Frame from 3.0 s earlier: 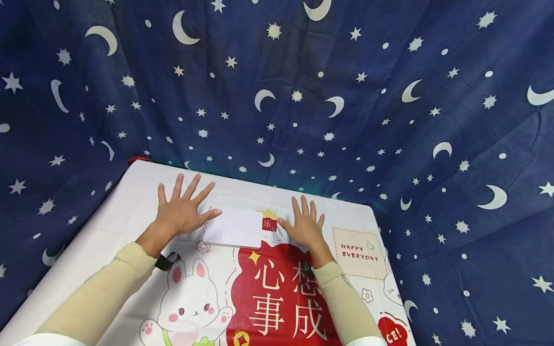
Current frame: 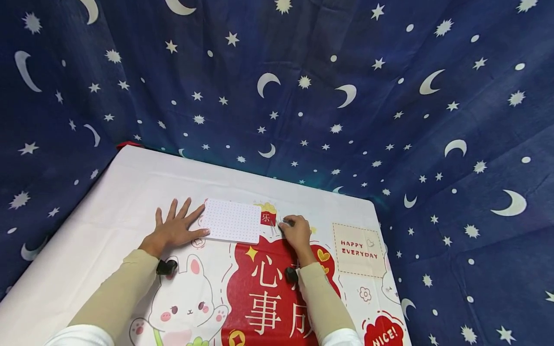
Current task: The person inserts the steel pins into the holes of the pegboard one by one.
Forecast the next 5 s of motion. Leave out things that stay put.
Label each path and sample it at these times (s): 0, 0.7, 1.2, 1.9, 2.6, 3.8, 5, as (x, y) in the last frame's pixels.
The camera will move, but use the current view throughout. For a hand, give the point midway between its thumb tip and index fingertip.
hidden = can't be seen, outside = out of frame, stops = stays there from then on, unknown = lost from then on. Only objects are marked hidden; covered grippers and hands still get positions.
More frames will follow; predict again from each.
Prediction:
thin steel pin: hidden hidden (278, 222) (280, 221) (280, 219) (273, 210) (241, 204)
right hand: (284, 221) (282, 225) (282, 226) (284, 223) (282, 222) (274, 211) (243, 203)

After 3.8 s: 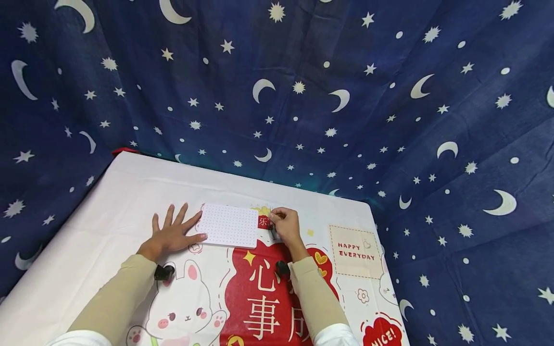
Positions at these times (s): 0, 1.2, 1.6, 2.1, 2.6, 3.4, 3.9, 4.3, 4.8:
thin steel pin: (270, 213) (238, 208) (228, 204) (224, 203) stops
right hand: (271, 215) (240, 207) (230, 204) (225, 205) stops

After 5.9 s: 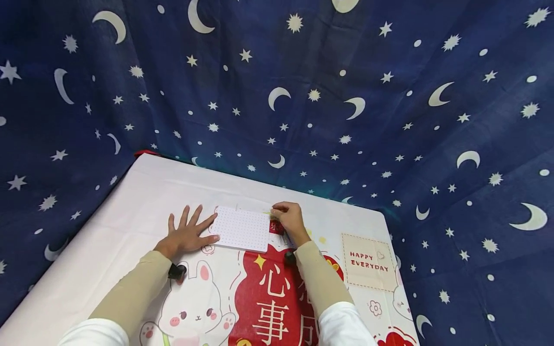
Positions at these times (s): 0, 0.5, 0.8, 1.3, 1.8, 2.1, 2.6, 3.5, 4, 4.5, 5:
thin steel pin: hidden hidden hidden (284, 231) (285, 231) (286, 230) (283, 224) (262, 218) (245, 213) (238, 210) (236, 211)
right hand: (273, 209) (289, 233) (288, 234) (288, 232) (289, 233) (289, 232) (287, 225) (263, 218) (246, 214) (239, 213) (236, 214)

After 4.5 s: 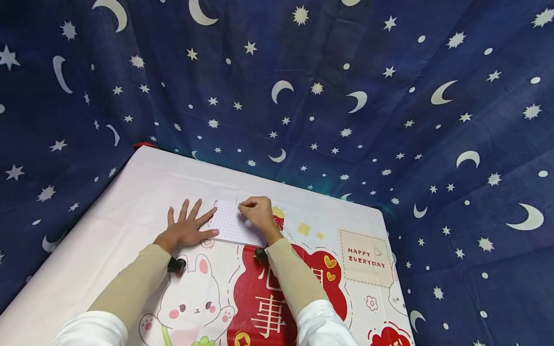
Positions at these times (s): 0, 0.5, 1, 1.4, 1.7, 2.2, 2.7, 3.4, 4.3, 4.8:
right hand: (239, 208) (237, 209) (236, 208) (235, 209) (234, 211) (233, 209) (233, 210) (234, 209) (293, 222) (289, 228)

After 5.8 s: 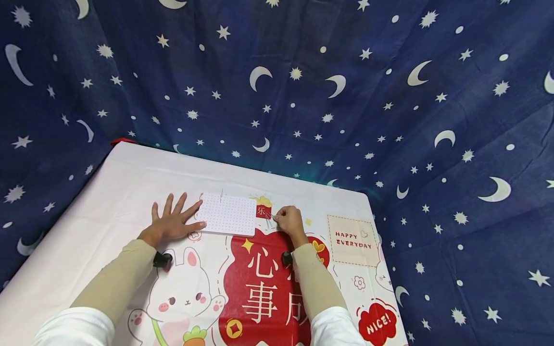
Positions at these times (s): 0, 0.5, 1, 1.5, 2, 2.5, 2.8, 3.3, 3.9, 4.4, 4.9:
thin steel pin: (274, 217) (273, 218) (271, 219) (272, 218) (268, 211) (267, 208) (263, 208) (252, 206) (244, 206) (234, 205) (227, 205)
right hand: (275, 218) (275, 217) (275, 219) (274, 216) (269, 212) (267, 209) (263, 209) (254, 208) (246, 207) (235, 207) (228, 207)

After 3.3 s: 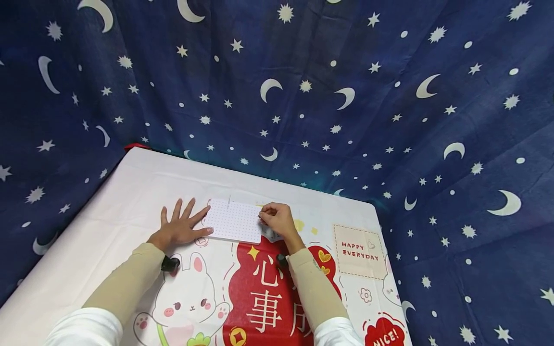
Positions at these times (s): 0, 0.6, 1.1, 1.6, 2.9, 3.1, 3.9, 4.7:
thin steel pin: (260, 212) (252, 212) (242, 211) (235, 211) (227, 213) stops
right hand: (261, 214) (253, 213) (243, 213) (236, 212) (226, 214) stops

